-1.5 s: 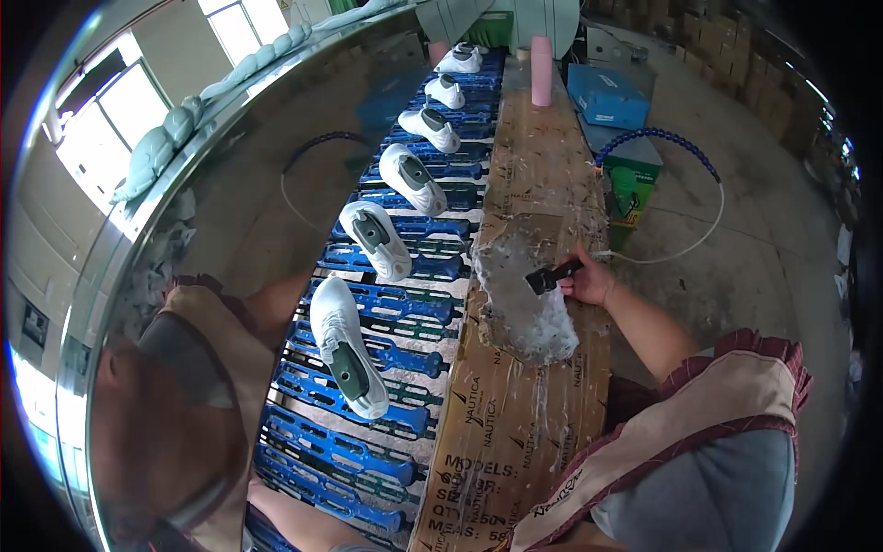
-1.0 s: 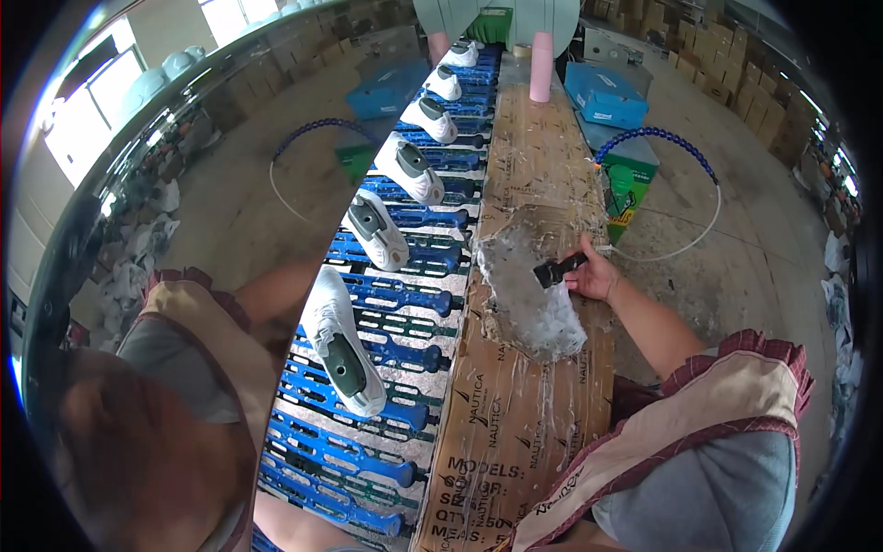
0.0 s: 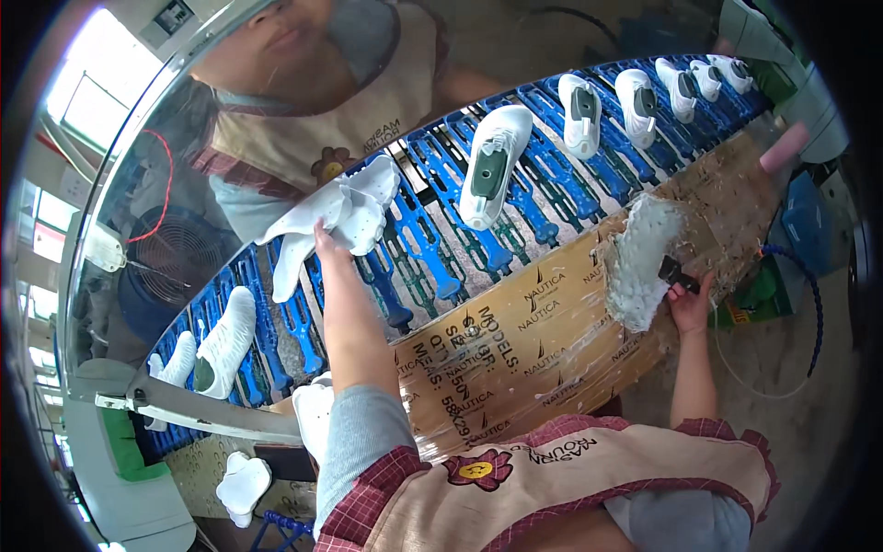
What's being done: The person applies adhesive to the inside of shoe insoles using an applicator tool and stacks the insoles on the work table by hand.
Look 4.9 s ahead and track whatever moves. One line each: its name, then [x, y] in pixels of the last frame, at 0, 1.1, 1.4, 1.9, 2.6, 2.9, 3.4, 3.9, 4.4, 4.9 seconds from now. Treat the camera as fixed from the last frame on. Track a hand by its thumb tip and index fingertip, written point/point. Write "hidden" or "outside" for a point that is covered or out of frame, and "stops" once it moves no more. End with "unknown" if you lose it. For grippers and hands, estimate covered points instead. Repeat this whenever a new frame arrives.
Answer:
black glue brush with hose: [679, 276] [711, 318] [705, 315] [683, 316] [683, 322] [682, 325] [682, 328] [684, 324] [685, 318] [687, 317]
bunch of white insoles: [335, 218] [294, 445] [330, 438] [336, 439] [339, 422] [337, 406] stops
white perforated insole: hidden outside [341, 519] [335, 513] [337, 510] [351, 551] [334, 486] [299, 518] [329, 503] [324, 494]
white perforated insole: hidden outside [361, 513] [363, 505] [380, 483] [361, 475] stops
left hand: [323, 229]/[332, 223] outside/[380, 544] [381, 509]/[374, 491] [379, 502]/[373, 486] [384, 486]/[399, 462] [406, 544]/[395, 531] [327, 526]/[315, 526] outside [338, 538]/[317, 538] [362, 514]/[334, 520]
right hand: [708, 288]/[693, 286] [735, 328]/[723, 331] [732, 323]/[719, 328] [721, 322]/[708, 327] unknown

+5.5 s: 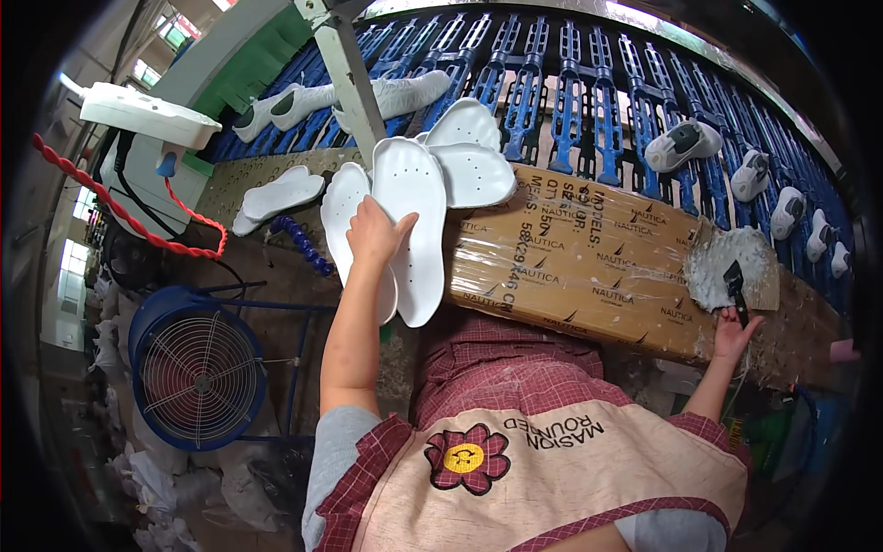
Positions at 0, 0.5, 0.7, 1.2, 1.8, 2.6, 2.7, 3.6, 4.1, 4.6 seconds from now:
white perforated insole: [414, 226] [414, 226] [414, 226] [414, 226] [414, 226] [433, 224] [437, 225] [570, 286] [593, 315] [586, 326]
left hand: [408, 231]/[372, 224] [413, 231]/[378, 224] [413, 231]/[379, 224] [416, 227]/[379, 209] [406, 232]/[365, 206] [414, 227]/[399, 181] [423, 235]/[413, 186] [523, 262]/[582, 265] [572, 291]/[629, 310] [585, 306]/[628, 326]

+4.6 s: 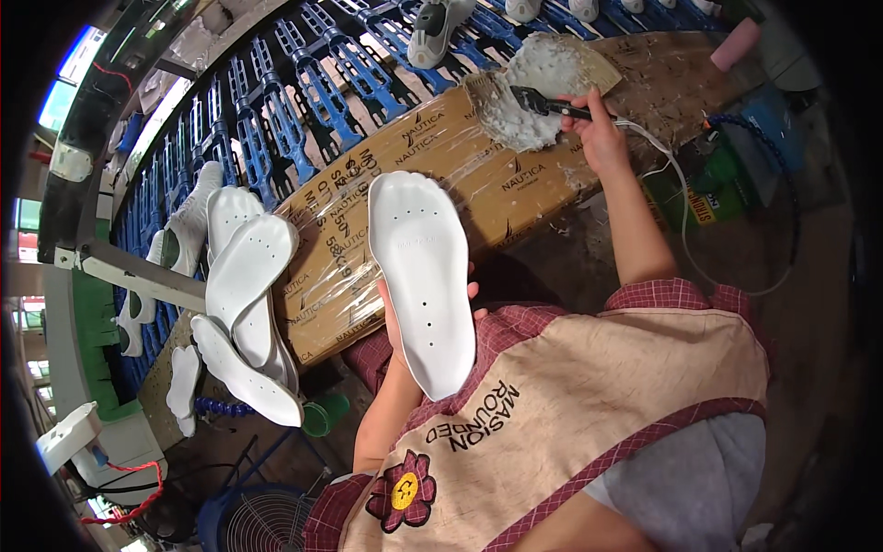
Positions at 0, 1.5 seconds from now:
black glue brush with hose: [549, 105] [330, 285]
white perforated insole: [424, 280] [338, 226]
left hand: [376, 288]/[437, 260] [287, 291]/[323, 234]
right hand: [590, 106]/[570, 118] [336, 308]/[336, 304]

